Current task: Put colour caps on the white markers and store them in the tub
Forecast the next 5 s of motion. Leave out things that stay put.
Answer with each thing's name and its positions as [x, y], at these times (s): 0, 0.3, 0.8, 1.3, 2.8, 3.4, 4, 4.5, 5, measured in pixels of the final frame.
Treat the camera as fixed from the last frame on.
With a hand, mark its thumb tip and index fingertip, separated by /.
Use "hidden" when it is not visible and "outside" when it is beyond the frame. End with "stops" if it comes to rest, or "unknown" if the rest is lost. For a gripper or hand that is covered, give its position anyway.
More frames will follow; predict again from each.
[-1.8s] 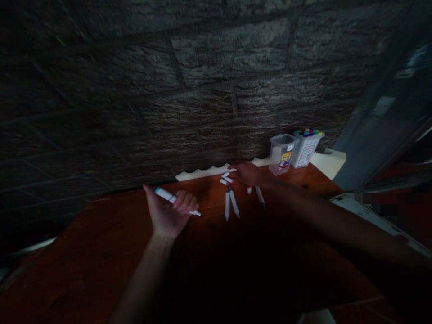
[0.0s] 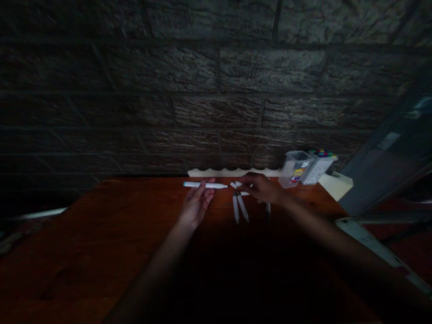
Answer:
white marker with teal end: [205, 185] [213, 187] [223, 193] [234, 195] [296, 191] [345, 161] hidden hidden hidden
white cap with teal end: [239, 184] [240, 193] [247, 199] [257, 198] [303, 176] [356, 164] hidden hidden hidden
white dual-tip marker: [236, 208] [236, 208] [236, 208] [236, 208] [236, 208] [236, 208] [236, 208] [236, 208] [235, 195]
left hand: [206, 182]/[208, 181] [216, 185]/[216, 186] [226, 191]/[226, 191] [226, 191]/[225, 188] [217, 188]/[219, 190] [218, 189]/[220, 194] [219, 190]/[222, 192] [224, 198]/[226, 194] [224, 192]/[225, 195]
right hand: [241, 186]/[237, 185] [242, 195]/[236, 192] [251, 204]/[244, 198] [256, 202]/[254, 194] [311, 168]/[296, 183] [341, 154]/[334, 157] [300, 153]/[298, 158] [241, 207]/[240, 210] [241, 202]/[240, 197]

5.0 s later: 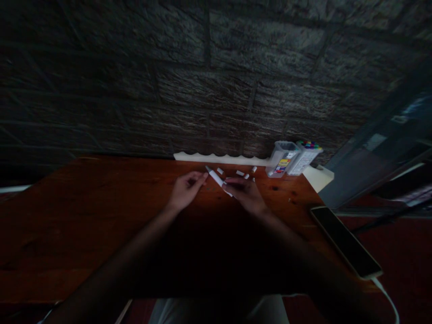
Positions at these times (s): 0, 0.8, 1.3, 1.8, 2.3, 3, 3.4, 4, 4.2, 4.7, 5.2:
white dual-tip marker: [218, 180] [205, 177] [206, 180] [214, 189] [212, 187] [211, 186] [211, 185] [203, 176] [204, 176] [213, 186] [201, 177]
white marker cap: [254, 169] [254, 169] [255, 171] [256, 172] [254, 172] [240, 176] [236, 183] [222, 200] stops
white cap with pinkish end: [230, 179] [230, 179] [230, 179] [230, 179] [230, 179] [230, 179] [230, 179] [230, 179] [229, 180] [221, 189] [161, 195]
left hand: [206, 176]/[208, 179] [204, 173]/[208, 168] [207, 178]/[211, 167] [217, 189]/[220, 180] [214, 184]/[217, 177] [214, 188]/[217, 180] [212, 185]/[215, 178] [205, 174]/[203, 169] [206, 175]/[204, 170] [215, 187]/[217, 178] [205, 177]/[203, 171]
right hand: [223, 186]/[223, 183] [254, 176]/[251, 172] [254, 176]/[248, 173] [259, 175]/[253, 170] [256, 175]/[252, 173] [241, 184]/[239, 174] [234, 189]/[235, 183] [237, 181]/[234, 175] [232, 184]/[229, 179] [233, 183]/[230, 181] [232, 190]/[230, 188]

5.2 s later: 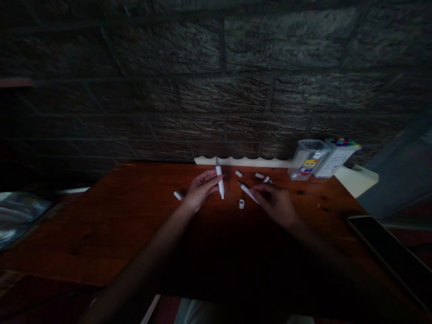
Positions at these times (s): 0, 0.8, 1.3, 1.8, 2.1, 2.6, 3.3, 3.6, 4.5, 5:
white dual-tip marker: [220, 179] [266, 169] [281, 162] [283, 163] [286, 166] [286, 166] [275, 192] [275, 194] [299, 169] [303, 167]
white cap with pinkish end: [178, 195] [178, 195] [178, 195] [189, 206] [217, 188] [222, 179] [237, 192] [237, 193] [260, 181] [260, 181]
white cap with brownish end: [259, 176] [259, 176] [259, 176] [259, 176] [259, 176] [259, 176] [259, 176] [259, 176] [259, 176] [260, 161]
left hand: [224, 179]/[222, 173] [194, 171]/[191, 174] unknown
right hand: [252, 192]/[250, 190] [263, 178]/[267, 175] [277, 170]/[278, 167] [276, 171]/[276, 171] [276, 170]/[280, 174] [276, 170]/[279, 170] [258, 191]/[255, 185] [256, 193]/[254, 188] [293, 163]/[285, 166] [295, 163]/[287, 165]

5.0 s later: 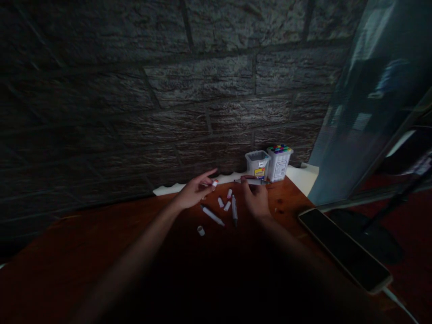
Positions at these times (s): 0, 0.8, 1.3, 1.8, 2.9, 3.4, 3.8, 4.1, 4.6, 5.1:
white dual-tip marker: [251, 181] [241, 191] [224, 208] [224, 218] [223, 209] [245, 188] [233, 201] [225, 213] [242, 192] [222, 196]
white cap with brownish end: [215, 184] [185, 212] [192, 217] [193, 214] [195, 217] [196, 221] [193, 219] stops
left hand: [213, 191]/[217, 178] [184, 214]/[188, 208] [190, 220]/[193, 212] [190, 219]/[194, 212] [193, 221]/[197, 215] [191, 224]/[198, 218] [190, 222]/[197, 217] [191, 222]/[197, 217] [188, 223]/[196, 219] [187, 220]/[194, 215]
right hand: [243, 179]/[239, 182] [227, 191]/[227, 189] [206, 216]/[203, 208] [205, 224]/[201, 214] [205, 216]/[203, 212] [226, 192]/[226, 192] [214, 204]/[213, 201] [204, 220]/[202, 213] [225, 195]/[224, 192] [218, 198]/[220, 182]

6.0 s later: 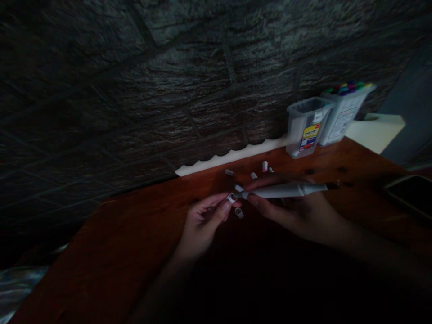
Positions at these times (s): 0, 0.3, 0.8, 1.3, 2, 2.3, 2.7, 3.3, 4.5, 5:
white dual-tip marker: [285, 190] [279, 206] [296, 177] [295, 198] [300, 161] [297, 162] [298, 156] [285, 163] [278, 171] [293, 185]
white cap with brownish end: [231, 198] [231, 199] [229, 202] [229, 200] [229, 205] [227, 201] [225, 198] [227, 200] [222, 193] [224, 197]
left hand: [230, 203]/[234, 195] [227, 205]/[233, 198] [222, 207]/[230, 200] [224, 206]/[231, 200] [223, 210]/[229, 202] [221, 207]/[228, 199] [222, 204]/[226, 196] [228, 208]/[226, 193] [226, 198]/[223, 192] [225, 201]/[224, 198]
right hand: [255, 206]/[243, 193] [256, 210]/[241, 199] [264, 187]/[256, 179] [255, 211]/[246, 196] [274, 170]/[264, 163] [270, 171]/[264, 165] [270, 166]/[264, 164] [271, 167]/[265, 170] [269, 176]/[278, 189] [283, 186]/[302, 196]

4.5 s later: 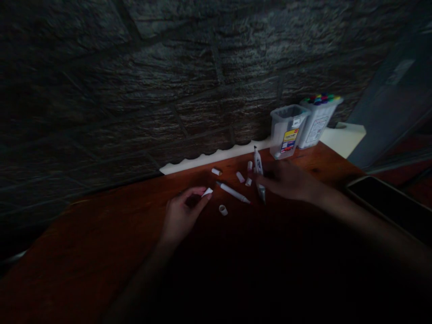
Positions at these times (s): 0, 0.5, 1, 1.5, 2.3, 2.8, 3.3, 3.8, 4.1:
white dual-tip marker: [259, 171] [273, 184] [275, 189] [275, 189] [275, 189] hidden hidden hidden hidden
white dual-tip marker: [258, 185] [258, 185] [258, 185] [258, 184] [260, 157] hidden [237, 191] [250, 170] [239, 177]
white cap with brownish end: [207, 192] [209, 195] [208, 194] [208, 194] [200, 184] [211, 193] stops
left hand: [210, 197]/[208, 191] [210, 199]/[210, 196] [210, 198]/[210, 193] [211, 198]/[210, 194] [203, 190]/[195, 174] [213, 201]/[212, 190] stops
right hand: [251, 176]/[259, 188] [264, 185]/[281, 194] [259, 175]/[264, 178] [256, 182]/[258, 180] [255, 156]/[256, 164] [244, 177]/[241, 165] [238, 204]/[228, 194] [251, 173]/[247, 169] [244, 183]/[241, 176]

